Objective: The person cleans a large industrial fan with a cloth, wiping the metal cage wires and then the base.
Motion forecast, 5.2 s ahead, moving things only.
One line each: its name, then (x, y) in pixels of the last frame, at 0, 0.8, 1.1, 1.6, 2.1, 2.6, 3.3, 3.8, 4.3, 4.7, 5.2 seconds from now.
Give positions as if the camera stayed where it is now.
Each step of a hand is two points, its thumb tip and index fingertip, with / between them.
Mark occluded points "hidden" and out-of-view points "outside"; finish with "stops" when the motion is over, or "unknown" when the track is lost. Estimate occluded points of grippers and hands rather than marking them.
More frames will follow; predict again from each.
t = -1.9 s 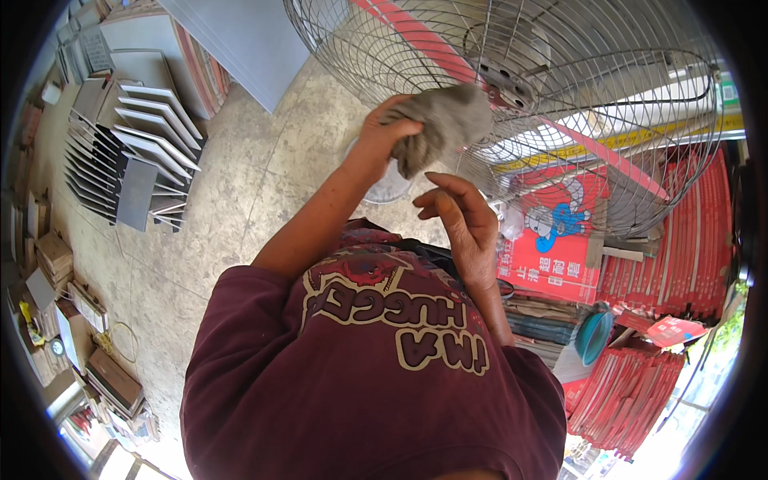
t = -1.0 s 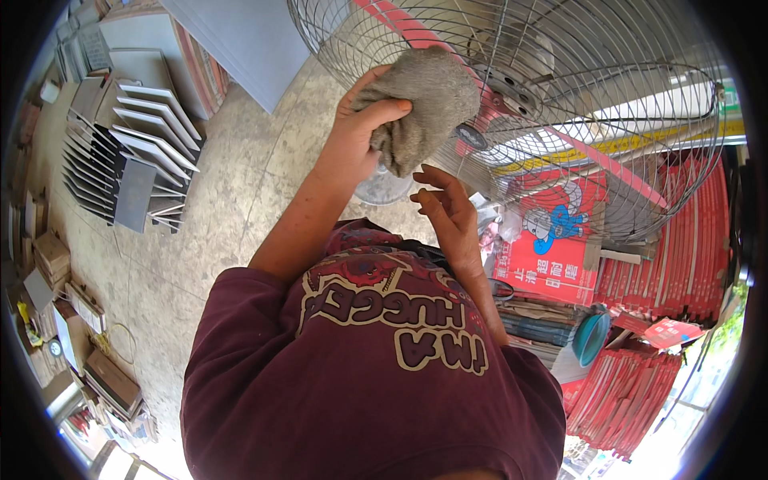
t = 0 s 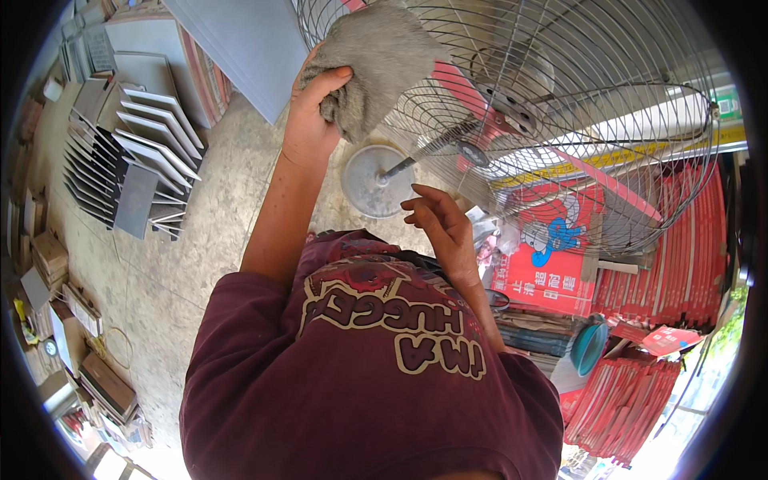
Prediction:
grey cleaning cloth: (376, 66) (355, 60) (332, 46) (302, 58) (275, 11) (290, 76) (339, 83) (382, 149) (406, 183) (430, 165) (440, 163)
left hand: (342, 70)/(344, 41) (333, 51)/(334, 34) (300, 53)/(311, 35) (289, 51)/(288, 42) (260, 4)/outside (279, 79)/(280, 72) (311, 87)/(321, 72) (366, 149)/(372, 135) (396, 224)/(406, 178) (377, 217)/(384, 184) (375, 222)/(385, 197)
right hand: (420, 210)/(417, 191) (418, 210)/(415, 193) (417, 210)/(414, 192) (416, 212)/(412, 193) (413, 210)/(408, 193) (407, 208)/(403, 191) (397, 205)/(399, 183) (398, 200)/(411, 178) (414, 197)/(398, 189) (445, 161)/(440, 153) (452, 169)/(447, 160)

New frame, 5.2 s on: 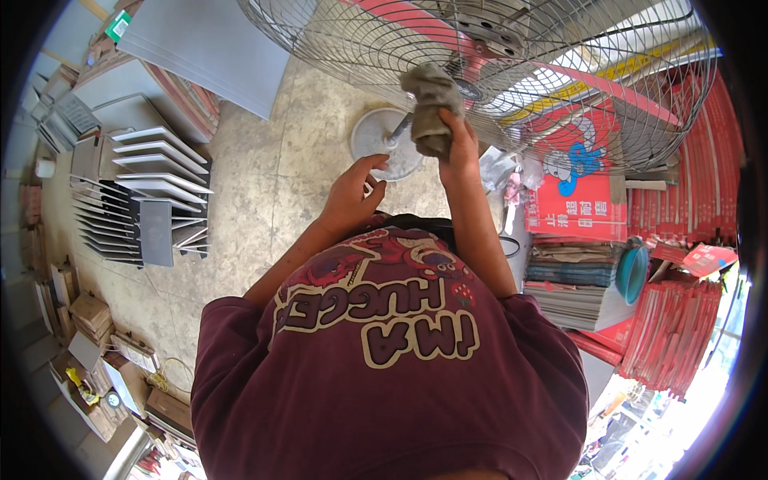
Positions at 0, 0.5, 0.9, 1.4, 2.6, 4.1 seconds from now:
grey cleaning cloth: (433, 108) (455, 123) (442, 114) (442, 130) (354, 78) (340, 77)
left hand: (381, 184)/(385, 156) (380, 198)/(382, 174) (384, 195)/(387, 173) (371, 180)/(378, 159) (333, 174)/(339, 154) (316, 177)/(320, 155)
right hand: (446, 111)/(440, 104) (466, 124)/(465, 116) (456, 120)/(452, 108) (448, 127)/(447, 122) (357, 88)/(365, 70) (347, 80)/(349, 74)

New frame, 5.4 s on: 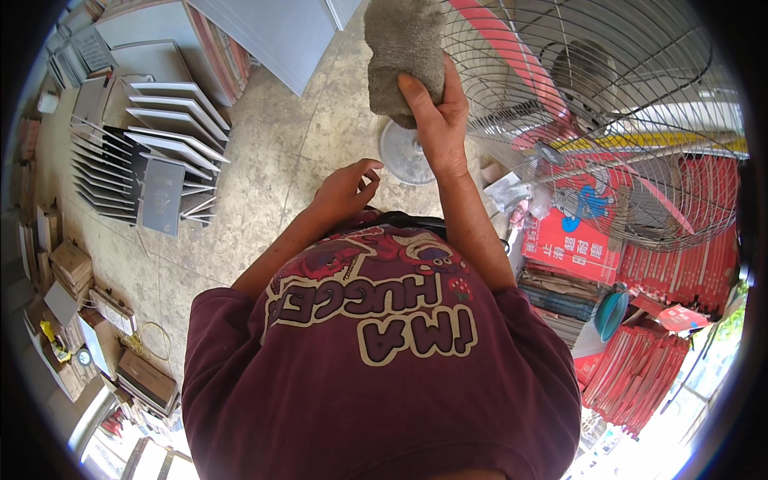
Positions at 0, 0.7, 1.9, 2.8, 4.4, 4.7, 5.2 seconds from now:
grey cleaning cloth: (404, 54) (387, 57) (374, 64) (391, 85) (398, 85) (451, 137) (437, 107)
left hand: (373, 186)/(379, 165) (357, 183)/(362, 163) (346, 184)/(350, 165) (356, 188)/(362, 171) (385, 193)/(391, 178) (391, 196)/(398, 182) (394, 200)/(400, 185)
right hand: (406, 77)/(418, 48) (389, 63)/(399, 45) (377, 66)/(383, 62) (397, 88)/(404, 80) (405, 101)/(418, 85) (465, 136)/(464, 133) (443, 110)/(449, 99)

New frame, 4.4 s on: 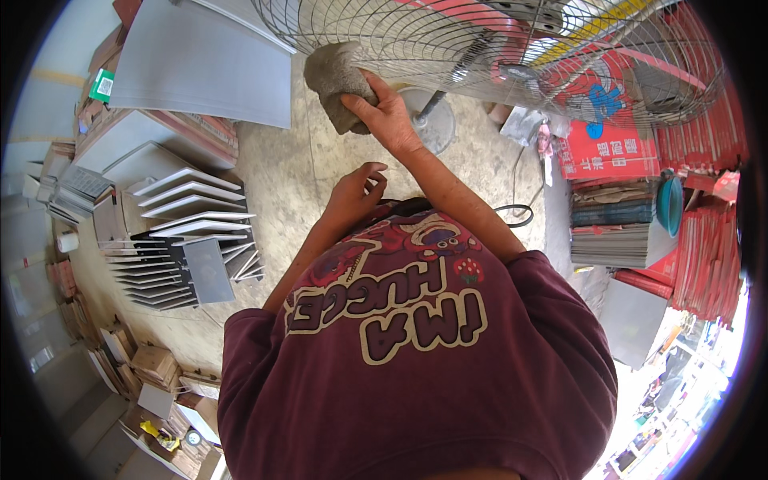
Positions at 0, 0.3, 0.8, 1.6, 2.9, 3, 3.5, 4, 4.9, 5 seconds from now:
grey cleaning cloth: (340, 85) (427, 102) (386, 85) (447, 89) (391, 98) (393, 97) (444, 109) (397, 106) (423, 106) (409, 108)
left hand: (383, 186)/(383, 169) (390, 186)/(392, 169) (394, 189)/(395, 171) (404, 189)/(406, 170) (392, 198)/(391, 182) (388, 200)/(387, 183) (385, 200)/(382, 185) (382, 197)/(378, 184) (397, 196)/(396, 183) (400, 195)/(398, 181)
right hand: (352, 96)/(360, 74) (438, 94)/(437, 92) (391, 85)/(395, 71) (451, 84)/(454, 78) (390, 97)/(399, 82) (391, 98)/(398, 83) (448, 108)/(450, 108) (395, 104)/(397, 100) (427, 98)/(430, 98) (409, 103)/(416, 98)

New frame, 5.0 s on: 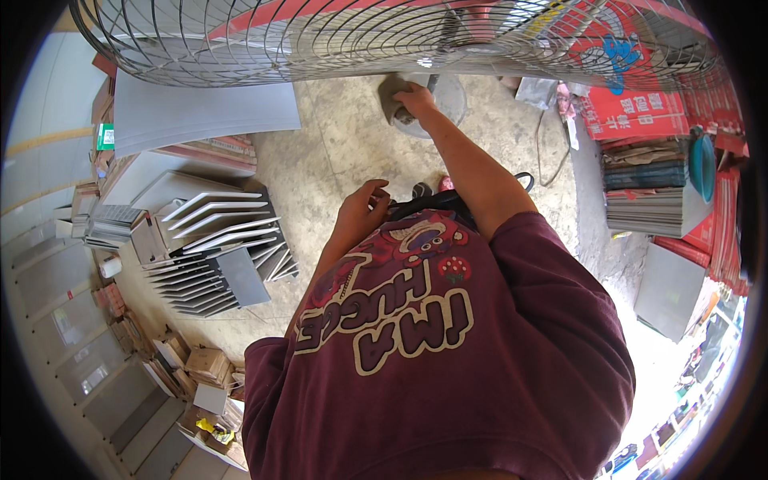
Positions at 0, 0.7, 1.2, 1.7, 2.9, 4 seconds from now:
grey cleaning cloth: (396, 98) (490, 91) (438, 92) (463, 92) (440, 90) (383, 106)
left hand: (387, 200)/(385, 185) (396, 200)/(393, 184) (389, 199)/(385, 184) (405, 197)/(401, 181) (401, 201)/(396, 186) (395, 209)/(390, 193)
right hand: (394, 94)/(403, 86) (493, 85)/(494, 86) (440, 88)/(441, 83) (475, 89)/(471, 82) (451, 85)/(450, 72) (406, 112)/(397, 88)

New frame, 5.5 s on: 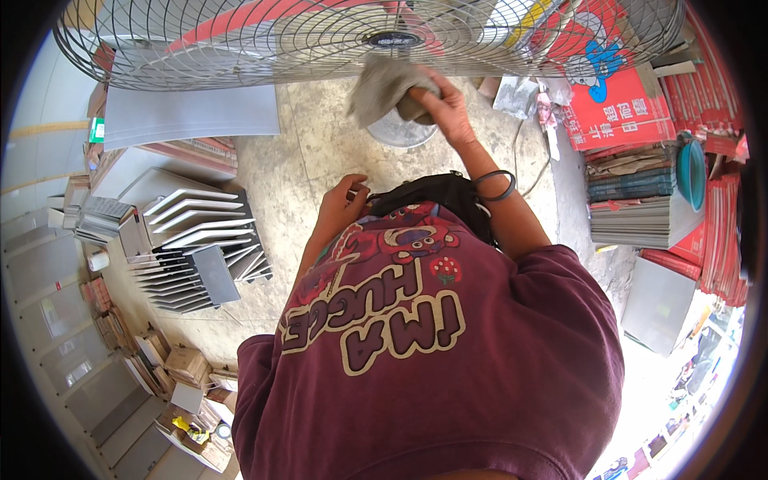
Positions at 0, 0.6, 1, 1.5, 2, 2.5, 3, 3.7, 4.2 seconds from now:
grey cleaning cloth: (391, 90) (534, 97) (435, 103) (528, 102) (459, 97) (473, 95) (605, 100) (524, 91) (538, 74)
left hand: (365, 193)/(363, 179) (371, 191)/(369, 179) (365, 192)/(364, 179) (365, 190)/(364, 176) (362, 194)/(360, 180) (368, 190)/(367, 177) (377, 189)/(377, 175) stops
right hand: (413, 92)/(413, 71) (544, 101)/(550, 100) (436, 100)/(439, 94) (537, 102)/(539, 100) (460, 89)/(460, 90) (479, 91)/(479, 90) (600, 105)/(610, 102) (532, 94)/(542, 86) (530, 86)/(552, 79)

